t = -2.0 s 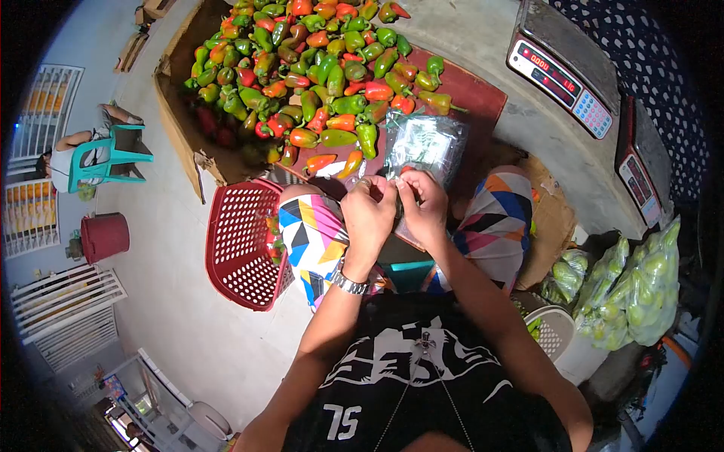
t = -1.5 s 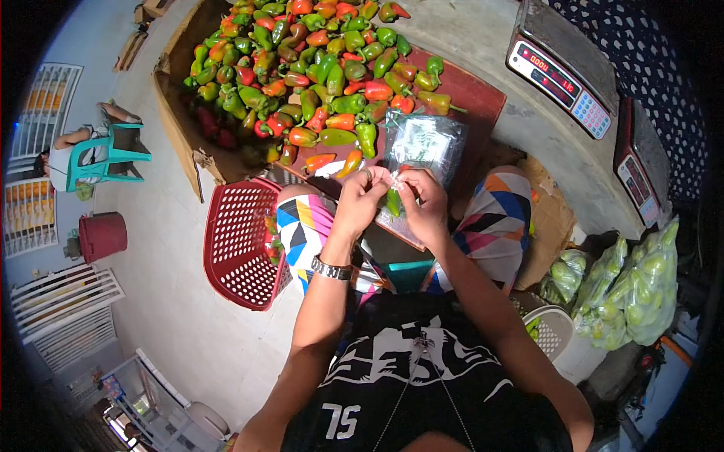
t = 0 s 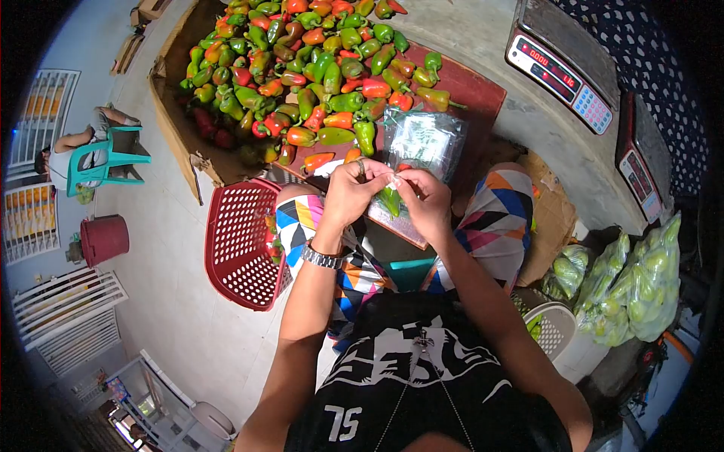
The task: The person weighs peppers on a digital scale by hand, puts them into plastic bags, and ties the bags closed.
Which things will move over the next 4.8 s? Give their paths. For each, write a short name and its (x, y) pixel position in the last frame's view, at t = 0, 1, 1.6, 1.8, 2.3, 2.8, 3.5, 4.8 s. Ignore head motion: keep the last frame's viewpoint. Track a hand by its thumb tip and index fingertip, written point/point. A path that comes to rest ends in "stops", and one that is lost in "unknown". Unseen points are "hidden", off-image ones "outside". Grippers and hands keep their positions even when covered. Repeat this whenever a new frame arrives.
left hand: (387, 178)/(387, 175) (392, 182)/(396, 181) (392, 181)/(395, 179) (394, 180)/(395, 180) (390, 178)/(385, 177) (397, 180)/(398, 173) (405, 187)/(405, 174) (403, 191)/(406, 174)
right hand: (397, 183)/(397, 180) (403, 183)/(404, 180) (398, 186)/(404, 181) (397, 187)/(405, 183) (400, 182)/(404, 183) (406, 178)/(408, 181) (410, 178)/(412, 174) (406, 172)/(413, 164)

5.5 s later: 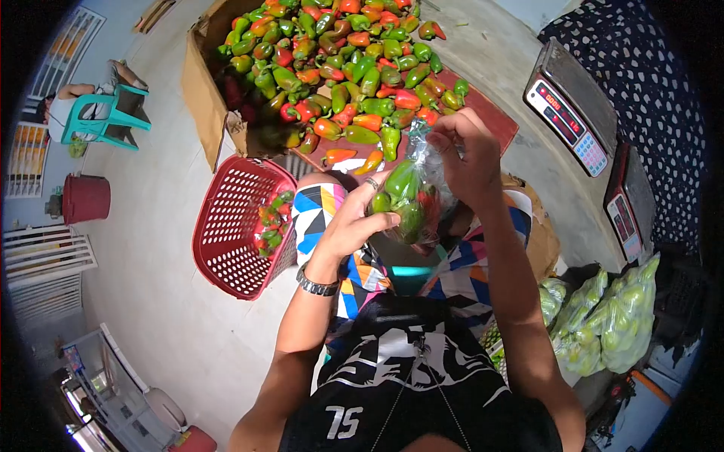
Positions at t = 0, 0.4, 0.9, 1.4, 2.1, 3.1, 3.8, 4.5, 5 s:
clear plastic bag of green and red peppers: (406, 201) (364, 208) (260, 216) (271, 225) (274, 240) stops
empty clear plastic bag: hidden hidden hidden hidden hidden (427, 191) (442, 194) (439, 201) (406, 213)
left hand: (396, 218)/(401, 172) (352, 228)/(355, 181) (244, 230)/(246, 206) (269, 246)/(265, 247) (401, 193)/(392, 171) (400, 197)/(393, 184) (440, 223)/(429, 187) (414, 222)/(406, 225) (396, 184)/(374, 193)
right hand: (430, 134)/(438, 129) (427, 128)/(430, 127) (481, 161)/(485, 161) (471, 170)/(476, 166) (432, 208)/(436, 170) (422, 208)/(428, 205) (465, 183)/(469, 187) (450, 233)/(468, 202) (422, 221)/(430, 193)

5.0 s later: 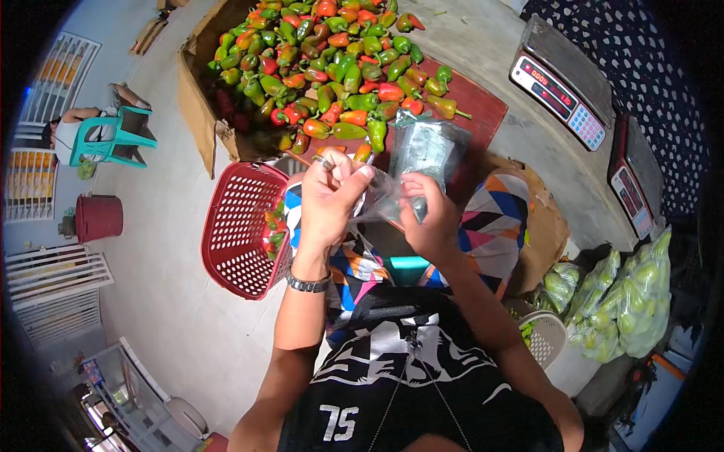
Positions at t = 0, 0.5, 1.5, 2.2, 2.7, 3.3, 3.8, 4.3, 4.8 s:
empty clear plastic bag: (382, 197) (387, 195) (408, 195) (414, 199) (411, 203) stops
left hand: (367, 168)/(345, 178) (343, 155)/(348, 160) (396, 177)/(389, 179) (407, 182)/(391, 180) (412, 185)/(395, 182) stops
right hand: (404, 205)/(408, 176) (441, 183)/(436, 180) (425, 157)/(427, 164) (422, 161)/(425, 162) (436, 182)/(423, 163) (439, 185)/(429, 170) (430, 184)/(428, 174) stops

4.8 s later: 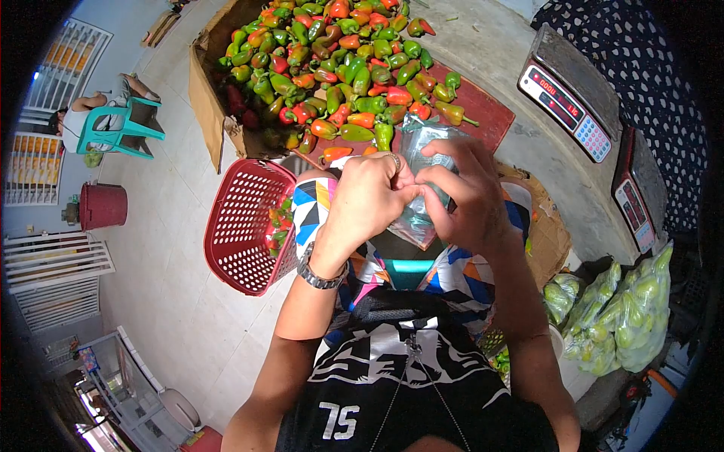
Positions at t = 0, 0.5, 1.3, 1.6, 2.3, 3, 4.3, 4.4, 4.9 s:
empty clear plastic bag: (414, 210) (410, 216) (402, 210) (404, 207) (410, 200) (408, 119) (400, 148) (398, 147) (406, 142)
long green pepper: (361, 80) (361, 80) (361, 80) (361, 80) (361, 80) (361, 80) hidden hidden (373, 44)
left hand: (419, 188)/(401, 184) (415, 198)/(412, 191) (396, 177)/(397, 180) (393, 169)/(396, 166) (402, 176)/(403, 168) (369, 141)/(377, 95) (372, 183)/(380, 143) (370, 181)/(376, 140) (373, 179)/(381, 145)
right hand: (432, 191)/(430, 179) (429, 187)/(427, 173) (424, 228)/(419, 213) (413, 213)/(417, 198) (419, 194)/(418, 184) (453, 136)/(445, 93) (348, 76)/(347, 64) (350, 76)/(349, 64) (366, 42)/(372, 42)

